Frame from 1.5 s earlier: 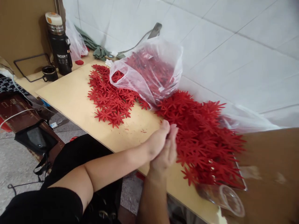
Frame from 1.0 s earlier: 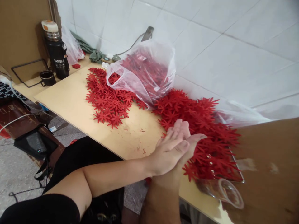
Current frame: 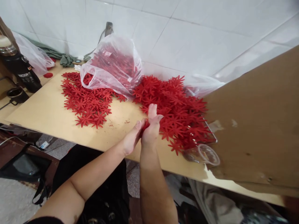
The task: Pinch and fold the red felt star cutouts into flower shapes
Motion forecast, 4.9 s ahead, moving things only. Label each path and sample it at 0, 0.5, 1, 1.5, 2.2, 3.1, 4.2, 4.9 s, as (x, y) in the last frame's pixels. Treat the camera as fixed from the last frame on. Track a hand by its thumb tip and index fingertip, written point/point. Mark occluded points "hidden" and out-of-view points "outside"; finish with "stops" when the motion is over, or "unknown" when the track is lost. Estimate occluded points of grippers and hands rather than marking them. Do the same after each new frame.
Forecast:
small stack of red felt stars: (145, 126) (139, 127) (136, 129) (131, 131) (135, 106) (136, 110) (133, 111) (134, 111)
right hand: (153, 119)/(151, 104) (146, 115)/(147, 104) (147, 112)/(137, 105) (134, 121)/(133, 117) (138, 106)/(139, 104) (138, 106)/(134, 111) (141, 109)/(142, 110) (141, 107)/(140, 111)

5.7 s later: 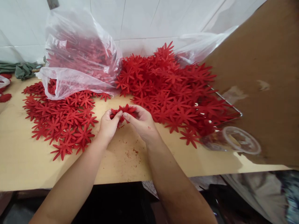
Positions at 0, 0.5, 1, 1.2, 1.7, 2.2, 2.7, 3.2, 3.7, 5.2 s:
small stack of red felt stars: (122, 113) (117, 116) (123, 117) (119, 117) (122, 117) (123, 118) (124, 118) stops
red felt star cutout: hidden (137, 110) (134, 109) (140, 103) (190, 92) (175, 95) (195, 83) (194, 78) (199, 79) (203, 74)
left hand: (122, 111)/(120, 113) (119, 109)/(119, 113) (127, 114)/(125, 113) (124, 111)/(122, 113) (125, 115)/(125, 117) (126, 115)/(126, 116) (126, 116)/(126, 118) stops
right hand: (123, 113)/(126, 108) (137, 104)/(137, 117) (132, 106)/(131, 109) (143, 100)/(144, 110) (184, 92)/(190, 87) (160, 98)/(167, 96) (184, 86)/(188, 85) (188, 81)/(190, 89) (190, 80)/(191, 81) (194, 76)/(197, 75)

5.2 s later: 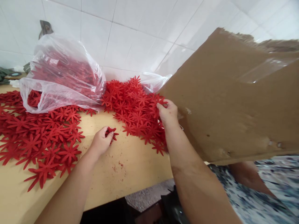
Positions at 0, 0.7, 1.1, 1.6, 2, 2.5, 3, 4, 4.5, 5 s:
small stack of red felt stars: (111, 134) (111, 134) (112, 134) (111, 133) (112, 134) (108, 131) (112, 130) (112, 128) (113, 132) (112, 132)
left hand: (113, 132)/(113, 134) (113, 132)/(114, 134) (113, 132)/(114, 134) (113, 132)/(114, 134) (114, 132)/(114, 134) (109, 128)/(112, 128) (110, 127)/(110, 127) (114, 133)/(113, 126) (112, 133)/(112, 130) (112, 132)/(112, 129)
right hand: (156, 103)/(158, 102) (159, 98)/(157, 108) (158, 102)/(160, 101) (155, 102)/(157, 102) (161, 98)/(159, 104) (110, 125)/(110, 121) (109, 127)/(106, 126) (114, 123)/(112, 127) (124, 117)/(123, 121) (125, 117)/(126, 119)

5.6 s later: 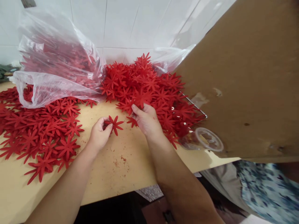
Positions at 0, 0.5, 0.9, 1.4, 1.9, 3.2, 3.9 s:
small stack of red felt stars: (113, 124) (113, 125) (106, 123) (107, 125) (106, 124) (110, 127) (111, 129)
red felt star cutout: (141, 100) (137, 98) (124, 113) (121, 113) (138, 109) hidden hidden
red felt star cutout: hidden hidden hidden (113, 143) (111, 154) stops
red felt star cutout: hidden hidden hidden hidden hidden (113, 120) (121, 116)
left hand: (112, 124)/(112, 121) (113, 124)/(112, 121) (106, 122)/(104, 120) (107, 123)/(106, 120) (107, 121)/(104, 119) (113, 121)/(114, 120) (111, 120)/(114, 120)
right hand: (131, 104)/(133, 106) (127, 106)/(126, 107) (121, 112)/(120, 112) (120, 111)/(119, 117) (133, 103)/(135, 106) (119, 120)/(119, 116) (121, 113)/(123, 120)

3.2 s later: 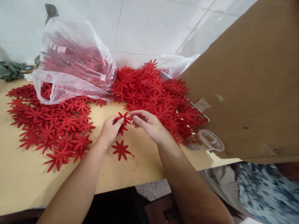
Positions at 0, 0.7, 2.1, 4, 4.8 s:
red felt star cutout: (121, 150) (121, 150) (121, 150) (173, 90) hidden
red felt star cutout: (124, 118) (132, 114) hidden hidden hidden
left hand: (124, 119)/(125, 118) (123, 118)/(125, 118) (125, 119)/(125, 119) (118, 117)/(120, 116) (117, 116)/(120, 115)
right hand: (132, 118)/(131, 114) (133, 111)/(134, 118) (176, 97)/(177, 89) (175, 94)/(180, 89) (124, 120)/(125, 113)

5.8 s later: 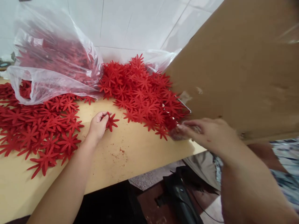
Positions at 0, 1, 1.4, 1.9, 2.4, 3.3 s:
small stack of red felt stars: (110, 121) (112, 118) (110, 116) (115, 116) (109, 118) (103, 115)
red felt star cutout: hidden hidden hidden hidden (113, 126) (119, 113)
left hand: (108, 116)/(111, 114) (108, 114)/(110, 116) (111, 116)/(109, 112) (115, 116)/(112, 114) (107, 113)/(107, 115) (104, 117)/(105, 114)

